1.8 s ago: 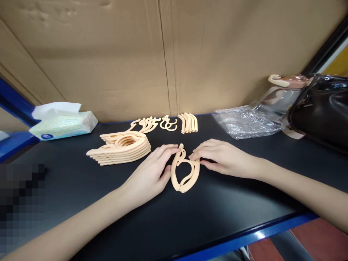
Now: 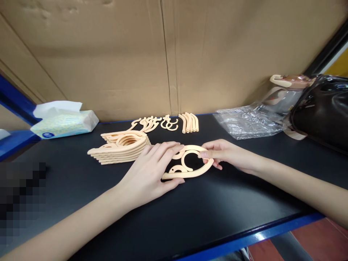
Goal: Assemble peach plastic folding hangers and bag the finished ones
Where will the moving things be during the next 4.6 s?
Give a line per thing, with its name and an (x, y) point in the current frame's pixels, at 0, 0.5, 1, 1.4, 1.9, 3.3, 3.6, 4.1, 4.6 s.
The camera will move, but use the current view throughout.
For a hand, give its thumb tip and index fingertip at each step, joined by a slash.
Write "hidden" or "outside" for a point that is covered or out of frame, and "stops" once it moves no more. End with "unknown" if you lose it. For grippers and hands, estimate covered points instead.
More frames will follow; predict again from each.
folded peach plastic hanger: (188, 162) (188, 164) (188, 166) (186, 168) (179, 157) (120, 137) (119, 137) (116, 138) (116, 138)
left hand: (181, 176)/(184, 149) (180, 178)/(185, 152) (182, 179)/(186, 153) (186, 182)/(187, 153) (178, 170)/(184, 141) (122, 147)/(126, 124) (123, 146)/(126, 123) (116, 146)/(120, 121) (136, 131)/(129, 101)
right hand: (198, 155)/(203, 161) (198, 158)/(200, 161) (198, 160)/(198, 160) (196, 165)/(196, 163) (199, 141)/(196, 154) (197, 155)/(195, 161) (198, 157)/(195, 162) (198, 158)/(196, 162) (200, 153)/(197, 157)

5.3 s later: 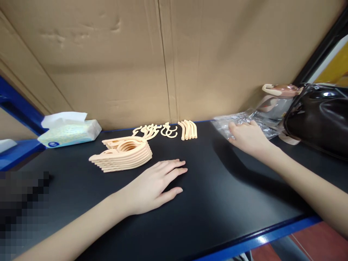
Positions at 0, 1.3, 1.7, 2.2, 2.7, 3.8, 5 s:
clear plastic bag: (245, 126) (199, 148) (201, 162) (210, 171) (216, 176) (206, 185) (204, 179)
left hand: (181, 189)/(190, 172) (164, 159)/(172, 150) (161, 159)/(168, 153) (161, 164)/(173, 156) (163, 168)/(175, 164) (182, 222)/(182, 167) unknown
right hand: (232, 135)/(233, 131) (212, 174)/(211, 182) (198, 207)/(202, 189) (209, 208)/(211, 201) (213, 208)/(210, 223) (205, 178)/(197, 150) (205, 171)/(191, 164)

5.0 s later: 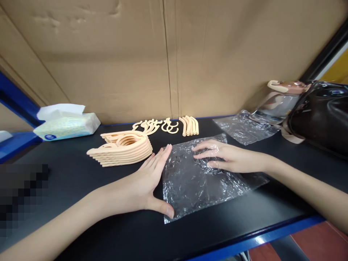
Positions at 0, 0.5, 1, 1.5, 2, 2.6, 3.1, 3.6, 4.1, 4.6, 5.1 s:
clear plastic bag: (207, 175) (205, 177) (202, 177) (200, 176) (197, 172) (197, 172) (195, 172) (194, 173) (194, 173) (228, 144) (245, 124)
right hand: (208, 167)/(193, 160) (207, 207)/(183, 173) (203, 192)/(186, 162) (224, 175)/(203, 156) (221, 164)/(204, 150) (222, 170)/(206, 151) (222, 150)/(216, 151) (219, 144)/(212, 139) (219, 142)/(219, 135) (239, 120)/(236, 109) (245, 104)/(246, 104)

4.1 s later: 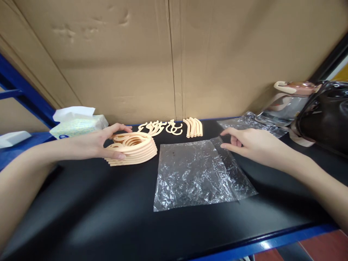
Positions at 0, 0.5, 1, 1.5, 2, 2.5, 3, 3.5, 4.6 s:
clear plastic bag: (198, 174) (233, 146) (250, 125) (245, 122) stops
left hand: (127, 151)/(129, 131) (128, 153)/(134, 127) (135, 147)/(135, 115) (188, 188)/(197, 165) (189, 180)/(191, 160) (191, 173)/(190, 156) stops
right hand: (222, 144)/(223, 136) (244, 122)/(241, 111) (250, 105)/(251, 105) (235, 140)/(231, 131) (213, 138)/(212, 125) (195, 126)/(190, 126) (196, 126)/(193, 125) (197, 124)/(193, 123) (206, 126)/(207, 122)

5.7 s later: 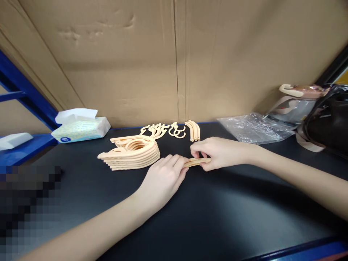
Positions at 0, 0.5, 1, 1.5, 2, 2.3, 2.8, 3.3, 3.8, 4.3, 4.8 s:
peach plastic hanger hook: (180, 133) (180, 133) (180, 133) (180, 133) (180, 133) (180, 133) (179, 133) (180, 132) (200, 181) (191, 206) (182, 205)
left hand: (185, 167)/(189, 164) (187, 172)/(193, 169) (187, 172)/(186, 174) (186, 171)/(186, 175) (186, 172)/(188, 172) (187, 173)/(189, 174) (186, 170)/(189, 170) (187, 166)/(189, 164) (185, 162)/(187, 164) stops
right hand: (206, 165)/(202, 161) (207, 169)/(204, 165) (205, 170)/(203, 165) (203, 173)/(201, 163) (202, 174)/(199, 163) (202, 173)/(199, 164) (181, 138)/(183, 136) (183, 133)/(182, 136) (214, 189)/(219, 197) (204, 217)/(213, 224) (191, 215)/(201, 218)

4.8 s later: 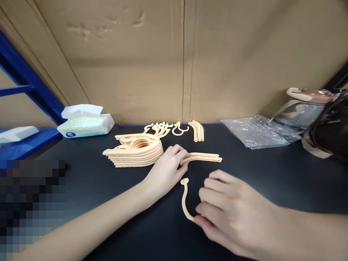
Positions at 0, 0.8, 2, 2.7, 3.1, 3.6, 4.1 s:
pair of small curved peach hanger connectors: (166, 130) (166, 130) (161, 129) (163, 128) (168, 115) (212, 142) (222, 165)
left hand: (187, 161)/(191, 161) (187, 161)/(191, 161) (185, 162)/(189, 161) (185, 161)/(190, 161) (186, 163)/(191, 161) (194, 163)/(193, 159) (206, 181)/(197, 166)
right hand: (197, 216)/(207, 219) (170, 125)/(167, 125) (163, 124)/(159, 126) (166, 125)/(163, 124) (176, 114)/(177, 114) (216, 158)/(213, 148) (227, 180)/(229, 176)

